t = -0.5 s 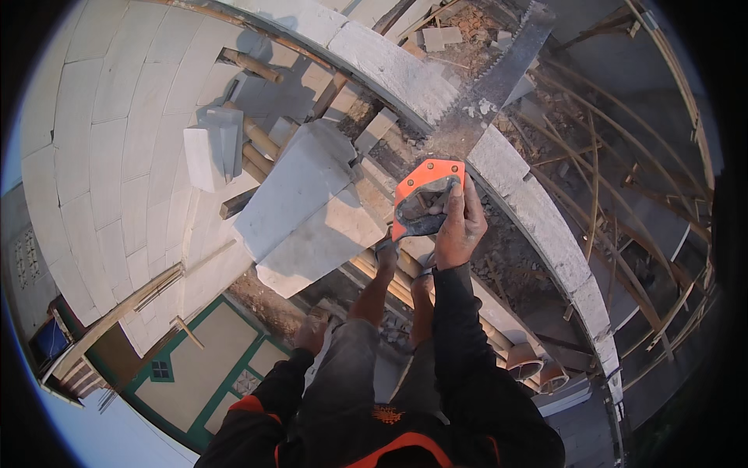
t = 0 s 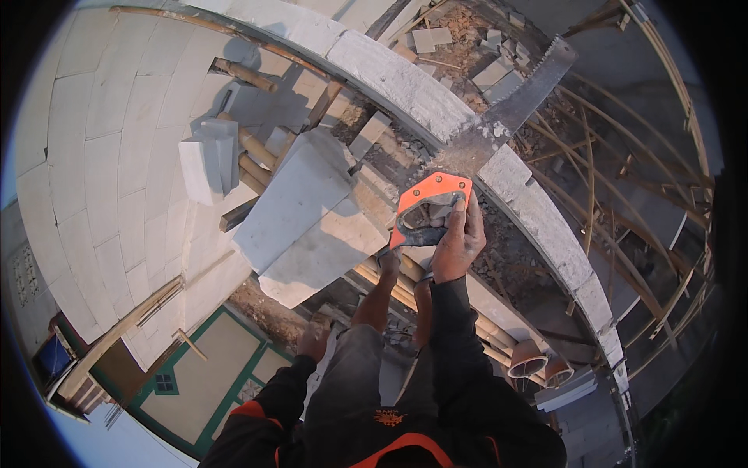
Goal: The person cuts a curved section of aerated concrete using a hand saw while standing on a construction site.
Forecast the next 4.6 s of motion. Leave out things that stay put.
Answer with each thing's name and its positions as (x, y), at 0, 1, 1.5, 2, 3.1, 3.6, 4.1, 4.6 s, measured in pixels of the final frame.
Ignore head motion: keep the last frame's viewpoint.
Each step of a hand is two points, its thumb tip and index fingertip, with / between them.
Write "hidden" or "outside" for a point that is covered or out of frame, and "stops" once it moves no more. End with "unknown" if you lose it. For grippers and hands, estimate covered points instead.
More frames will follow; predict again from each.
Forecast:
hand saw with orange handle: (472, 145) (417, 89) (359, 83) (420, 99) (537, 207) (564, 267) (555, 258) (532, 223)
left hand: (327, 331)/(318, 326) (318, 317)/(304, 313) (310, 313)/(296, 309) (306, 315)/(291, 308) (311, 285)/(295, 270) (322, 260)/(303, 239) (329, 257)/(312, 232) (329, 249)/(311, 225)
right hand: (460, 201)/(465, 184) (428, 164)/(433, 146) (385, 153)/(393, 135) (418, 165)/(421, 149) (511, 268)/(514, 256) (533, 308)/(536, 298) (525, 304)/(526, 293) (492, 273)/(489, 258)

